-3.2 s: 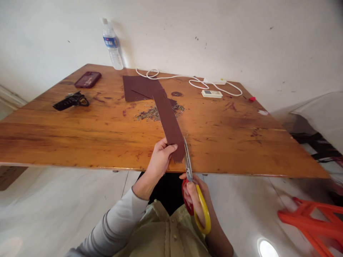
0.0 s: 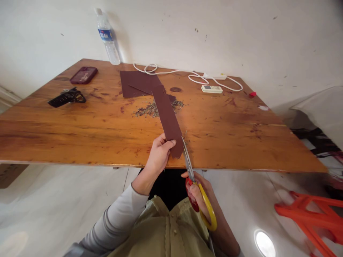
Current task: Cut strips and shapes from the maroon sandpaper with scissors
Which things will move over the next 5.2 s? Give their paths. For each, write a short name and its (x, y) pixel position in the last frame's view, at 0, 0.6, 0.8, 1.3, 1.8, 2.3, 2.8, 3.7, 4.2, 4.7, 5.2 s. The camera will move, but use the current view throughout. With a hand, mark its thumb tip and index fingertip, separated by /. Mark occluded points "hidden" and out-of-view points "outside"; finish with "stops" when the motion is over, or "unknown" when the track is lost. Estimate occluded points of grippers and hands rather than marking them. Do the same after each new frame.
scissors with red and yellow handles: (193, 181) (191, 181) (191, 181) (192, 181) (188, 180) (187, 180) (186, 180) stops
right hand: (187, 183)/(181, 180) (183, 180)/(181, 182) (184, 181)/(180, 180) (190, 182)/(179, 178) (189, 179)/(176, 176) (182, 177)/(176, 176) (181, 175)/(176, 178) (183, 175)/(175, 175) stops

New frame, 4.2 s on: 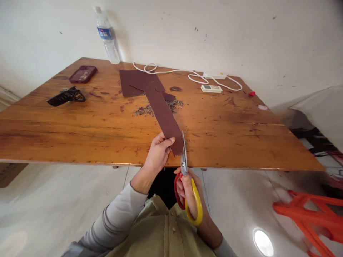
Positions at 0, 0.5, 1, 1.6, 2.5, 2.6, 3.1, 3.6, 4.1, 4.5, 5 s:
long maroon sandpaper strip: (165, 119) (163, 120) (164, 118) (164, 119) (165, 120) (165, 120) (166, 120) (165, 121) (166, 121) (162, 122) (159, 122)
right hand: (182, 171)/(175, 175) (181, 175)/(173, 174) (182, 173)/(174, 173) (181, 171)/(174, 174) (181, 174)/(174, 173) (180, 173)/(174, 172) (180, 171)/(172, 173) (183, 172)/(172, 171) (182, 170)/(173, 173) (184, 178)/(173, 175) (185, 180)/(175, 179)

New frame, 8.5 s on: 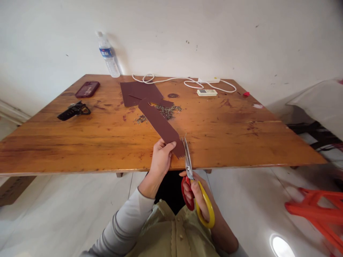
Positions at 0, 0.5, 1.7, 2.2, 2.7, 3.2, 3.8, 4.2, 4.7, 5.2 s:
long maroon sandpaper strip: (161, 127) (159, 126) (159, 126) (162, 127) (162, 125) (165, 125) (165, 125) (165, 125) (168, 124) (168, 124)

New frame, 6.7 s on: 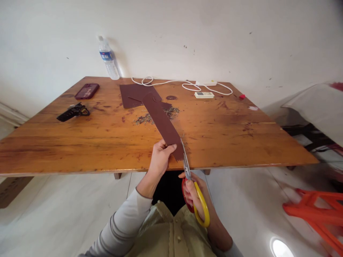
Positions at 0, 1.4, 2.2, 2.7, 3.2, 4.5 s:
long maroon sandpaper strip: (165, 126) (162, 124) (159, 125) (158, 124) stops

